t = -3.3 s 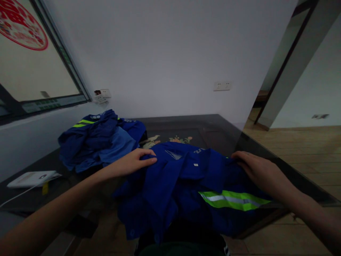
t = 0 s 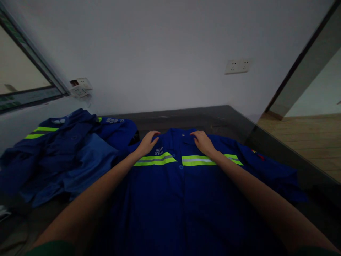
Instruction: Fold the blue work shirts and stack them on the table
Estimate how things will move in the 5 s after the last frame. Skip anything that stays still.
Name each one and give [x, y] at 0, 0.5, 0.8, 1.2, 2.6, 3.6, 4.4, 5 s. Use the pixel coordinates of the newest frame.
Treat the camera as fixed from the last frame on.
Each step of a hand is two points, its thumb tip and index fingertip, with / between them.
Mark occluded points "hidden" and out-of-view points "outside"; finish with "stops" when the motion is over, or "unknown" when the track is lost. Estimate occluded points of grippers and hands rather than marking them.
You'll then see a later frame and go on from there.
left hand: [158, 139]/[161, 134] [171, 151]/[172, 151] [178, 137]/[177, 138] [182, 140]/[182, 140] unknown
right hand: [194, 139]/[189, 136] [184, 146]/[181, 144] [192, 132]/[189, 132] [186, 139]/[185, 137] [178, 158]/[180, 149] [165, 140]/[165, 135] [164, 139]/[164, 133] [163, 138]/[164, 133]

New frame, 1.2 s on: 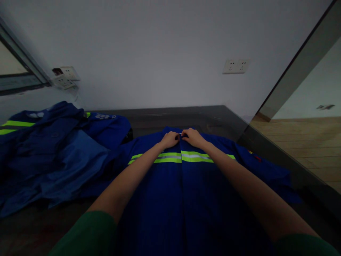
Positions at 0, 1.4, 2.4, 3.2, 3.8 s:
right hand: [183, 138]/[182, 137] [175, 158]/[176, 149] [162, 139]/[161, 133] [159, 138]/[160, 132] [159, 137]/[160, 131]

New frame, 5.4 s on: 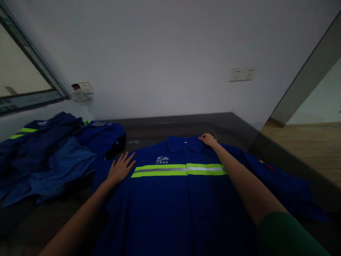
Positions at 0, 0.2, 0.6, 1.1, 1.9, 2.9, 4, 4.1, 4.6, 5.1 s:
blue work shirt with reflective stripe: [189, 203] [189, 203] [185, 207] [181, 208] [181, 202] stops
left hand: [134, 162]/[133, 154] [133, 161]/[131, 153] [127, 162]/[127, 154] [161, 147]/[162, 141] [204, 149]/[203, 142] [200, 147]/[200, 141] [192, 143]/[191, 140] [192, 144]/[191, 140] [192, 144]/[193, 139] [198, 147]/[198, 142]
right hand: [199, 137]/[201, 138] [200, 137]/[200, 137] [219, 141]/[216, 139] [297, 196]/[289, 180] [297, 158]/[288, 157] [222, 142]/[219, 143] [203, 141]/[206, 141] [203, 141]/[206, 141] [199, 140]/[202, 141] [212, 139]/[210, 137]

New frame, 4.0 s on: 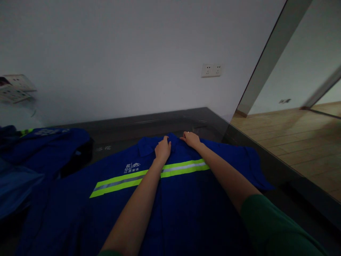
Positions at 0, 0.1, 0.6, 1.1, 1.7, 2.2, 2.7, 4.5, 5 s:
blue work shirt with reflective stripe: [161, 206] [162, 206] [162, 207] [163, 206] [162, 209] [162, 214] [165, 228] [177, 251] outside
left hand: [170, 142]/[168, 139] [170, 142]/[169, 138] [169, 143]/[170, 137] [176, 145]/[176, 140] [183, 149]/[183, 142] [207, 166]/[206, 155] [204, 175]/[211, 170] unknown
right hand: [181, 138]/[184, 138] [181, 138]/[184, 138] [177, 137]/[180, 138] [189, 136]/[187, 133] [238, 159]/[232, 147] [268, 182]/[264, 175] [274, 191]/[261, 182] unknown

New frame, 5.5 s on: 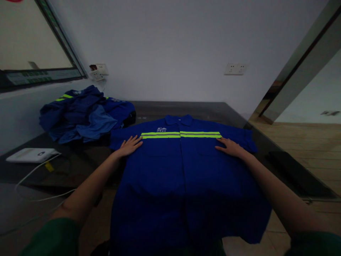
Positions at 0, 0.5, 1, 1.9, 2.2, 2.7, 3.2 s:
blue work shirt with reflective stripe: [183, 169] [182, 165] [181, 157] [182, 155] [182, 155] [180, 154] [180, 152]
left hand: [141, 143]/[142, 139] [145, 137]/[145, 131] [164, 127]/[166, 124] [178, 125]/[178, 121] [177, 124]/[177, 122] [181, 133]/[179, 135] [191, 151]/[195, 142]
right hand: [216, 147]/[216, 140] [211, 140]/[213, 134] [194, 126]/[193, 125] [179, 117]/[179, 117] [178, 119]/[179, 119] [178, 119]/[178, 117] [175, 122]/[177, 118]

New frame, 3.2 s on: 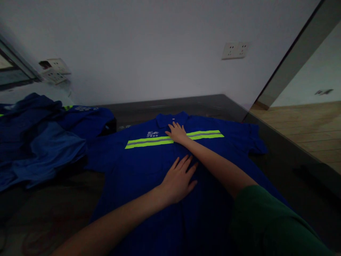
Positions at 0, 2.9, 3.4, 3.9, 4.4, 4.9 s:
blue work shirt with reflective stripe: [178, 174] [181, 186] [181, 190] [181, 185] [181, 198] [181, 206]
left hand: [194, 179]/[198, 164] outside outside unknown

